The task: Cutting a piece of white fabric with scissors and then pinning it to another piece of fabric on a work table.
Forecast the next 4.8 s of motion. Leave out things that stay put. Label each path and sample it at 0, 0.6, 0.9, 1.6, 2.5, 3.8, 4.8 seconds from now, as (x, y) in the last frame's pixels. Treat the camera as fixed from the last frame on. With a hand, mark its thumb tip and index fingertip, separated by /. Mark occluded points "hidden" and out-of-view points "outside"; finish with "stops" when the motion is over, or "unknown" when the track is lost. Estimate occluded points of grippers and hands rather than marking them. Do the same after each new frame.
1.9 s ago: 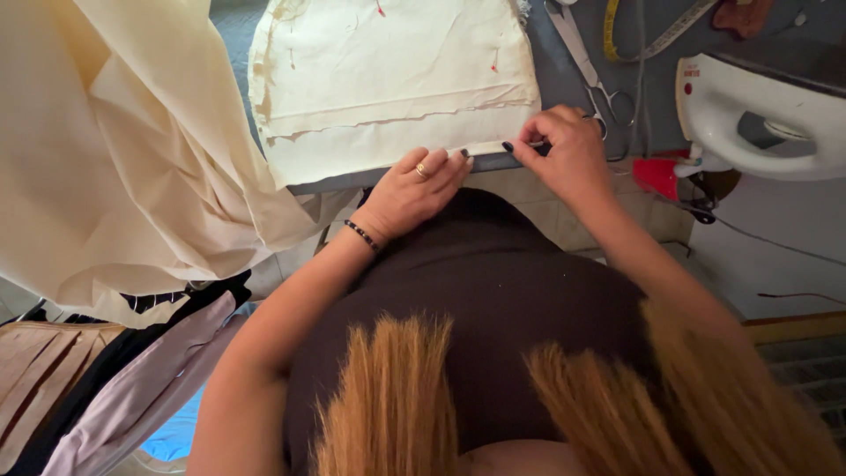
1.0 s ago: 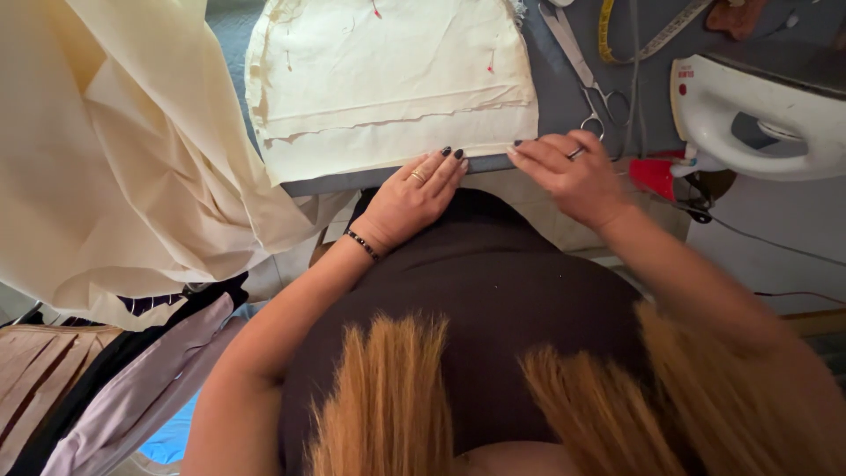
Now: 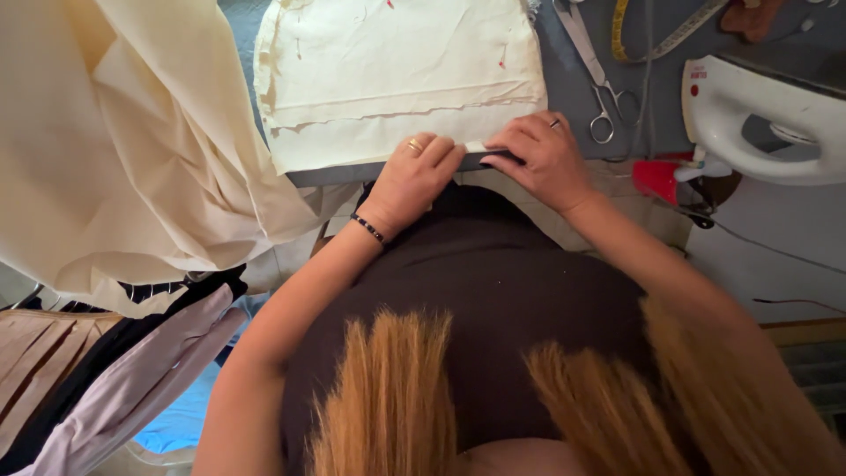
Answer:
left hand: (455, 155)/(460, 150) (454, 140)/(443, 144) (457, 132)/(437, 143) (453, 140)/(435, 142) (454, 141)/(434, 143) (305, 172)/(302, 168) (301, 108)/(263, 74)
right hand: (483, 158)/(489, 146) (496, 146)/(502, 142) (497, 140)/(512, 139) (505, 143)/(519, 139) (536, 141)/(547, 137) (447, 163)/(452, 152) (426, 149)/(428, 143)

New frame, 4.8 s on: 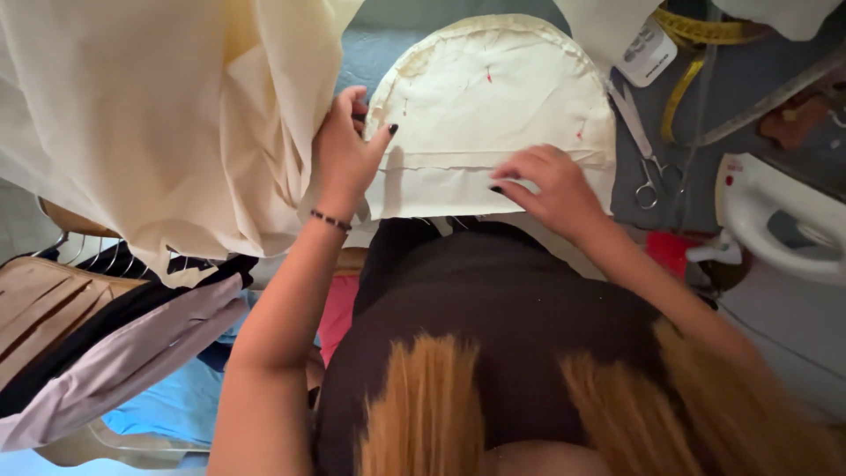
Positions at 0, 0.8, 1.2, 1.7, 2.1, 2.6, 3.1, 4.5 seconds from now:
cream half-round fabric piece: (489, 119) (489, 112) (472, 101) (484, 105) (485, 105) (507, 89) (502, 93) (468, 119)
red-headed sewing pin: (489, 74) (489, 74) (489, 74) (489, 55) hidden hidden hidden hidden
left hand: (387, 128)/(363, 93) (406, 99)/(410, 87) (431, 54)/(435, 6) (458, 95)/(465, 25) (457, 93)/(472, 29) (513, 142)/(518, 141) (541, 140)/(533, 138) (517, 171)/(519, 169)
right hand: (495, 185)/(496, 180) (401, 113)/(405, 120) (490, 85)/(487, 102) (497, 65)/(496, 75) (498, 96)/(494, 99) (508, 162)/(518, 161) (570, 142)/(578, 142) (527, 180)/(531, 171)

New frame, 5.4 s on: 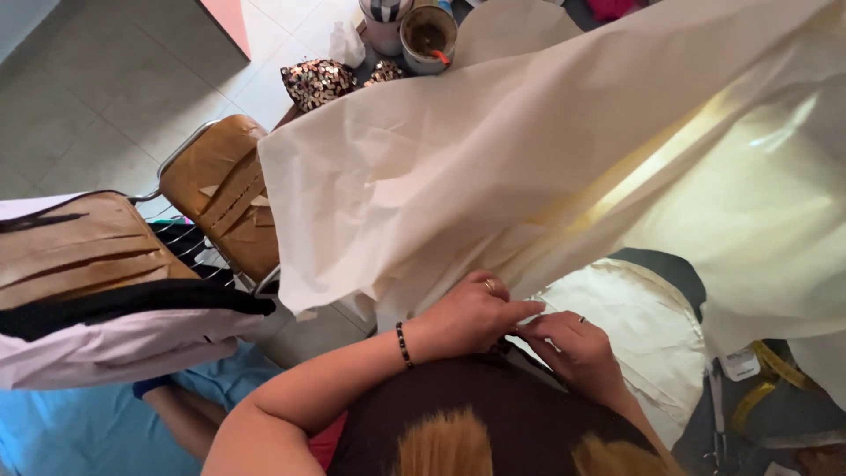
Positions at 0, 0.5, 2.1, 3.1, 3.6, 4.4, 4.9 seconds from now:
cream half-round fabric piece: (621, 337) (586, 306) (622, 325) (637, 334) (634, 338) stops
left hand: (506, 322)/(539, 307) (455, 256)/(481, 254) unknown
right hand: (525, 336)/(526, 332) (486, 309)/(499, 270) (680, 415)/(689, 408) (689, 414)/(699, 408) (663, 440)/(673, 434) (655, 427)/(662, 433) (654, 427)/(666, 434)

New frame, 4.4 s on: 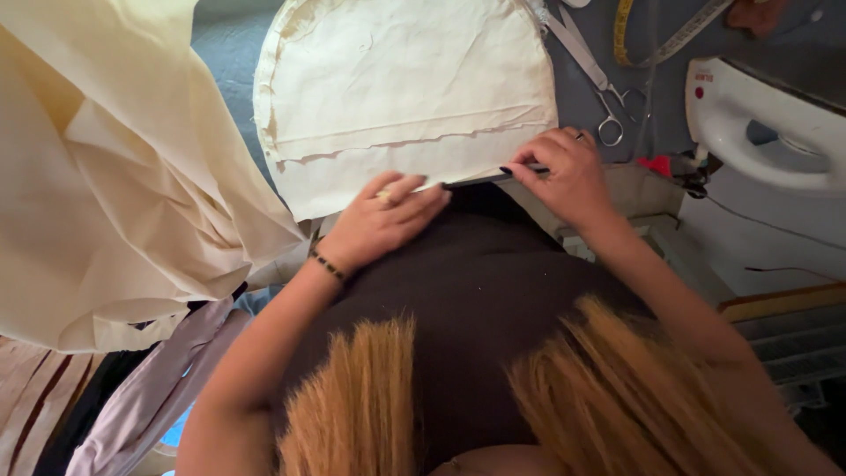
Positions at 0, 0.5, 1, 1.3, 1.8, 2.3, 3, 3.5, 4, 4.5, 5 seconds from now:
left hand: (430, 206)/(443, 200) (461, 197)/(483, 181) (446, 200)/(465, 186) (438, 203)/(454, 192) (362, 212)/(374, 196) (335, 211)/(348, 194) (347, 200)/(338, 204) (337, 198)/(322, 201) (314, 206)/(293, 216) (399, 221)/(409, 209) (486, 181)/(483, 181)
right hand: (507, 164)/(517, 163) (503, 166)/(520, 163) (546, 163)/(565, 158) (479, 191)/(475, 189) (452, 186)/(438, 187) (448, 186)/(433, 183) (442, 184)/(422, 186) (471, 184)/(446, 184) (542, 174)/(522, 171) (550, 174)/(542, 172) (530, 177)/(538, 169)

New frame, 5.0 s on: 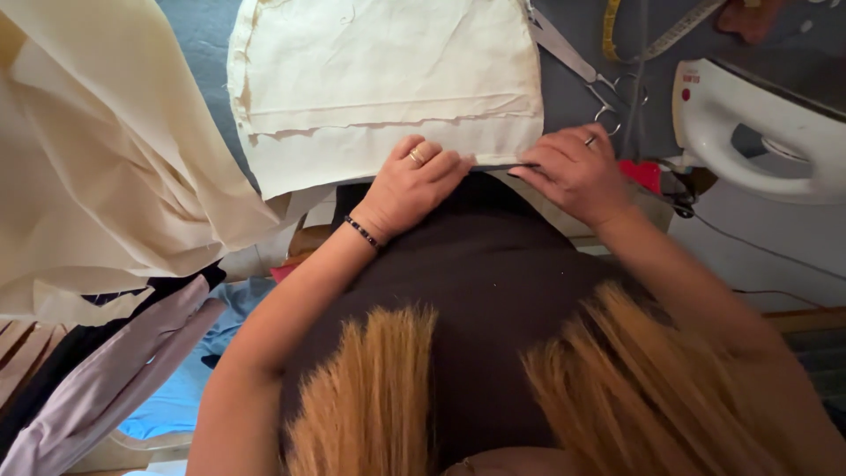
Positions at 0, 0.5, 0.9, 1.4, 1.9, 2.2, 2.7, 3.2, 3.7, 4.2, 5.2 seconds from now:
cream half-round fabric piece: (387, 74) (388, 72) (389, 69) (388, 69) (386, 70) (387, 68) (390, 65) (389, 65) (388, 63) (383, 66) (410, 62)
left hand: (466, 166)/(463, 166) (467, 162)/(461, 164) (472, 165)/(463, 165) (475, 162)/(463, 162) (475, 156)/(461, 157) (476, 155)/(460, 158) (470, 147)/(453, 151) (468, 149)/(448, 149) (483, 167)/(487, 164) (475, 168)/(482, 165) outside
right hand: (511, 167)/(521, 160) (512, 167)/(522, 157) (511, 166)/(519, 155) (493, 162)/(497, 153) (486, 165)/(492, 155) (487, 165)/(494, 156) (502, 157)/(510, 152) (501, 150)/(521, 152) (513, 151)/(534, 149) (532, 158)/(542, 147) (497, 147)/(499, 139)

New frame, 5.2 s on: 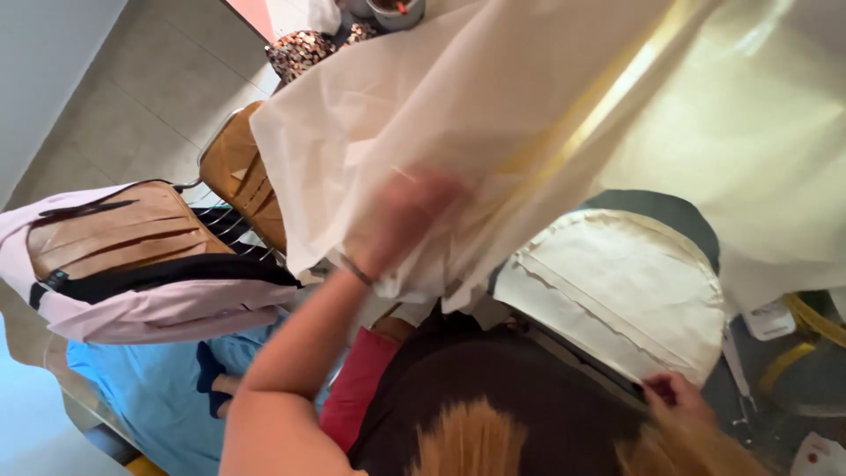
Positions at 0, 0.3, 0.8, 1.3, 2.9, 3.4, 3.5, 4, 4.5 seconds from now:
cream half-round fabric piece: (615, 294) (626, 305) (632, 310) (624, 303) (622, 290) stops
left hand: (440, 202)/(454, 192) (264, 65)/(271, 54) (274, 65)/(276, 60) (282, 68)/(291, 61) unknown

